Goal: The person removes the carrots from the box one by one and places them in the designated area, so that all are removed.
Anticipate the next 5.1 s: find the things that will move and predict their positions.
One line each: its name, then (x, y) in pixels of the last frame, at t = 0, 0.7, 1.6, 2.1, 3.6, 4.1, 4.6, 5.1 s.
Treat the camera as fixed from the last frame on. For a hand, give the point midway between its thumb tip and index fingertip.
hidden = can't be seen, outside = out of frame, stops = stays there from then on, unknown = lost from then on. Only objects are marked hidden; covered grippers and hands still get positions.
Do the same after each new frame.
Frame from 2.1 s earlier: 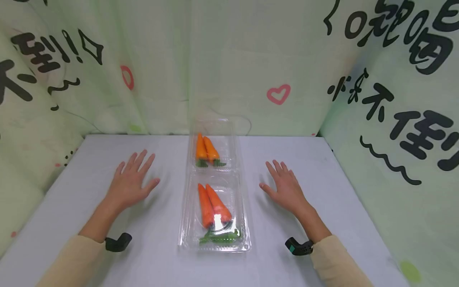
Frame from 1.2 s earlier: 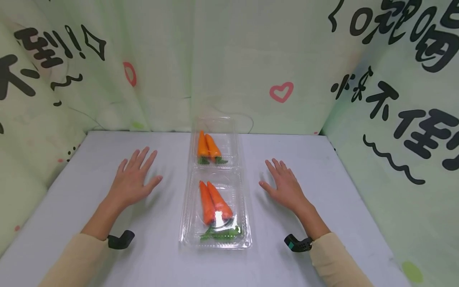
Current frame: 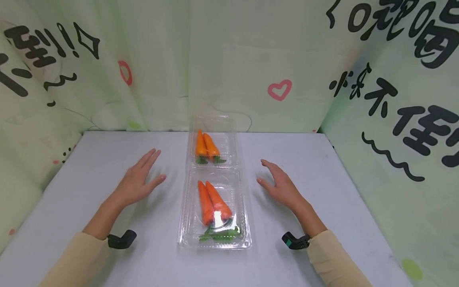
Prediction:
left hand: (174, 163) (178, 163) (186, 168) (189, 171) (198, 176) (201, 178) stops
right hand: (268, 170) (264, 170) (256, 172) (253, 173) (251, 174) stops

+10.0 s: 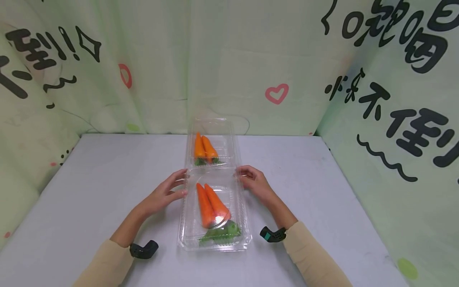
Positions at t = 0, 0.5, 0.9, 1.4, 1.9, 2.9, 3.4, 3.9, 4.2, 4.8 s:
clear plastic clamshell box lid: (214, 203) (211, 198) (203, 196) (189, 194) (182, 193) (169, 193) (163, 194) (158, 196) (156, 196) (149, 198)
left hand: (198, 180) (196, 178) (195, 178) (192, 174) (190, 171) (183, 167) (178, 167) (172, 164) (169, 161) (160, 156)

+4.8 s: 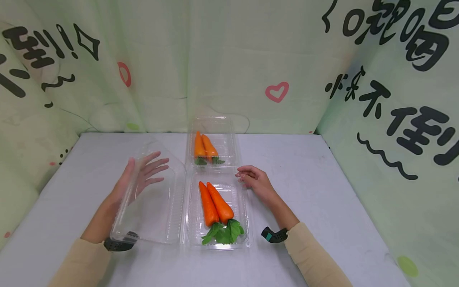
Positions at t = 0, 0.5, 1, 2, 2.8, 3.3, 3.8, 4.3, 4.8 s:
clear plastic clamshell box lid: (149, 198) (146, 200) (145, 202) (143, 207) (143, 208) (144, 210) (146, 211) (148, 214) (151, 216)
left hand: (160, 155) (155, 157) (152, 159) (143, 163) (139, 166) (138, 169) (139, 174) (139, 178) (142, 181)

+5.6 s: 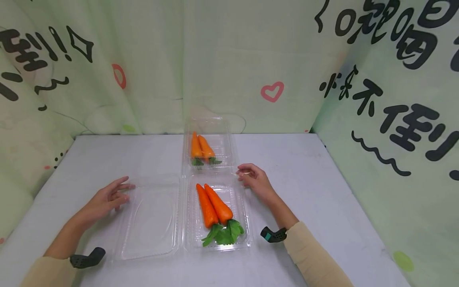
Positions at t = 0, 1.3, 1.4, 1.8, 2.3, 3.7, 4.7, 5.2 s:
left hand: (141, 187) (145, 181) (146, 181) (151, 180) (158, 181) (175, 182) (180, 179) (181, 177)
right hand: (248, 170) (247, 168) (246, 168) (243, 167) (239, 169) (232, 173) (228, 175) (228, 176)

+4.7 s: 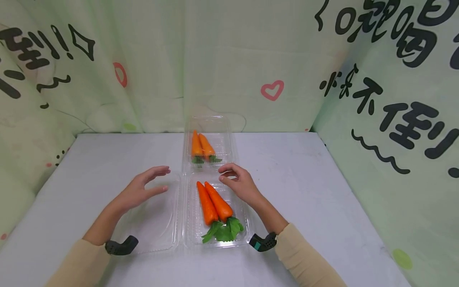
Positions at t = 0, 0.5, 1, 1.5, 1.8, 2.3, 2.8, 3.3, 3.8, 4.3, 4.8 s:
left hand: (180, 177) (181, 175) (184, 174) (187, 174) (188, 174) stops
right hand: (229, 173) (228, 174) (227, 174) (227, 175) (226, 175) (225, 177) (223, 179) (222, 181) (221, 184) (221, 187) (221, 188)

